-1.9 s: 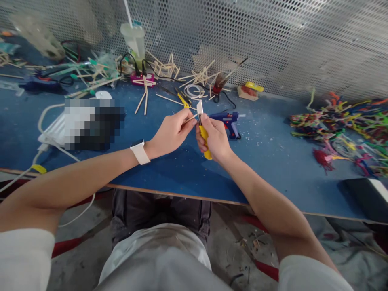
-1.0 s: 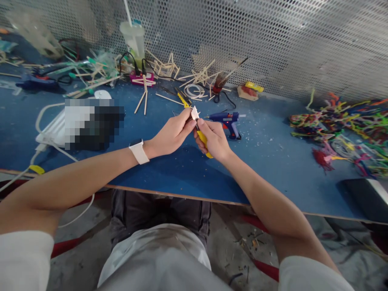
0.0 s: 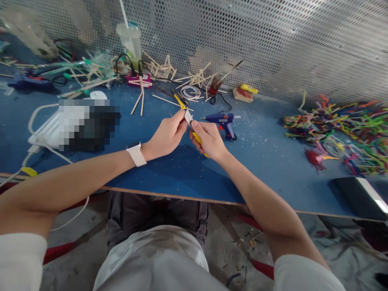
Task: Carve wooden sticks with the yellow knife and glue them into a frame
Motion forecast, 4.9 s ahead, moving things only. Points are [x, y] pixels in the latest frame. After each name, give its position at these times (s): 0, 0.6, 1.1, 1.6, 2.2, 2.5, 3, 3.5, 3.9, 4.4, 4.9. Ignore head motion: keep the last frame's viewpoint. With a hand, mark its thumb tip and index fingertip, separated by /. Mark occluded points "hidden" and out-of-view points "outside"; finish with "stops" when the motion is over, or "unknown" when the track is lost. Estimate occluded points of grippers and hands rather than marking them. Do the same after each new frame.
left hand: [187, 121]/[184, 128] [195, 119]/[184, 128] [192, 116]/[184, 128] [195, 119]/[183, 128] [197, 119]/[186, 126] [198, 122]/[186, 129] [200, 123]/[184, 129] [201, 123]/[185, 127] [192, 113]/[188, 121] [197, 124]/[191, 125] [197, 124]/[186, 128]

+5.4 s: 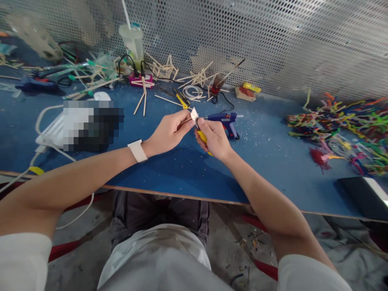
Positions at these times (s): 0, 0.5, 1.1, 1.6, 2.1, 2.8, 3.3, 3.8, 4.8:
right hand: [200, 112]/[198, 137] [197, 115]/[196, 139] [198, 112]/[196, 137] [198, 112]/[196, 136] [197, 115]/[198, 138] [197, 114]/[199, 138] [196, 117]/[202, 140] [194, 115]/[198, 138] [194, 120]/[200, 140]

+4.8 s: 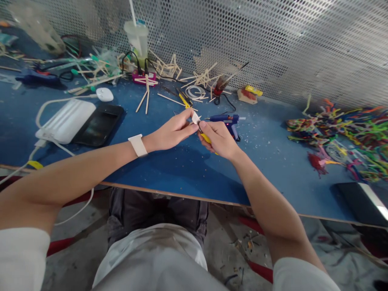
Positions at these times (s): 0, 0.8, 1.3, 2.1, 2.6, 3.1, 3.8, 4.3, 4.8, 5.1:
left hand: [204, 127]/[192, 127] [205, 127]/[191, 127] [204, 125]/[192, 127] [206, 127]/[193, 127] [206, 130]/[195, 130] [205, 128]/[192, 132] [206, 130]/[193, 134] [206, 130]/[194, 135] [206, 130]/[194, 134] [196, 131]/[192, 128]

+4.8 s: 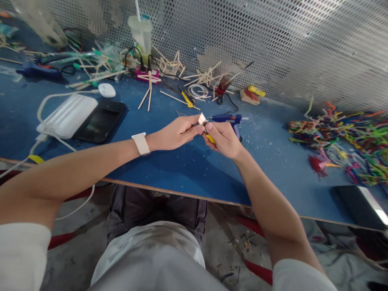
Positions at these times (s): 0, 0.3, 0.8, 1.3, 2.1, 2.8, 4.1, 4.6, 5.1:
left hand: [210, 129]/[197, 133] [199, 130]/[195, 127] [202, 125]/[194, 130] [207, 126]/[195, 130] [208, 128]/[195, 132] [214, 132]/[196, 135] [213, 126]/[199, 130] [209, 128]/[195, 129] [206, 127]/[198, 131]

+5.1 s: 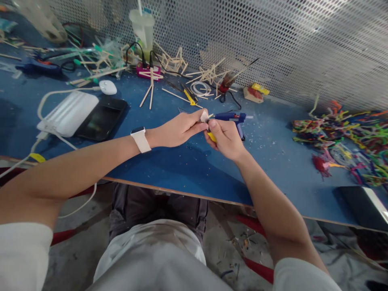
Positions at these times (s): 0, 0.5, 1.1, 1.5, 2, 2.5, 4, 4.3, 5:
yellow utility knife: [210, 133] [209, 133] [210, 133] [210, 132] [210, 133] [210, 132] [216, 118] [224, 118] [224, 124]
thin wooden stick: [200, 121] [202, 120] [202, 121] [203, 119] [203, 119] [203, 117] hidden [183, 81] [199, 104]
right hand: [210, 119]/[209, 140] [215, 117]/[207, 140] [210, 118]/[210, 140] [213, 115]/[207, 139] [212, 116]/[207, 140] [214, 112]/[207, 137] [211, 115]/[208, 105] [214, 115]/[214, 115] [208, 119]/[209, 122]

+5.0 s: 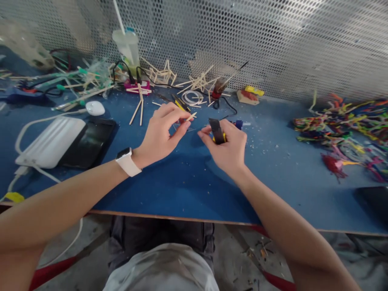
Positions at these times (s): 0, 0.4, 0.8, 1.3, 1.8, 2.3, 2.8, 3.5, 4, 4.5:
yellow utility knife: [218, 136] [227, 154] [224, 167] [220, 167] [243, 137] [221, 122] [204, 143] [201, 147] stops
thin wooden stick: [189, 118] [191, 127] [193, 132] [184, 117] [194, 126] [191, 126] [195, 131] [189, 133] [186, 134] [185, 132]
left hand: [189, 121]/[190, 122] [190, 129]/[195, 132] [191, 133]/[198, 135] [182, 119]/[187, 123] [189, 129]/[194, 127] [191, 129]/[192, 134] [197, 134]/[189, 142] [195, 134]/[187, 140] [197, 137]/[189, 138] [199, 136]/[190, 139]
right hand: [201, 132]/[202, 135] [197, 140]/[210, 145] [193, 151]/[210, 152] [197, 148]/[205, 154] [229, 124]/[226, 139] [218, 127]/[210, 125] [193, 141]/[198, 143] [195, 135]/[196, 145] [196, 133]/[196, 145] [196, 130]/[193, 144]

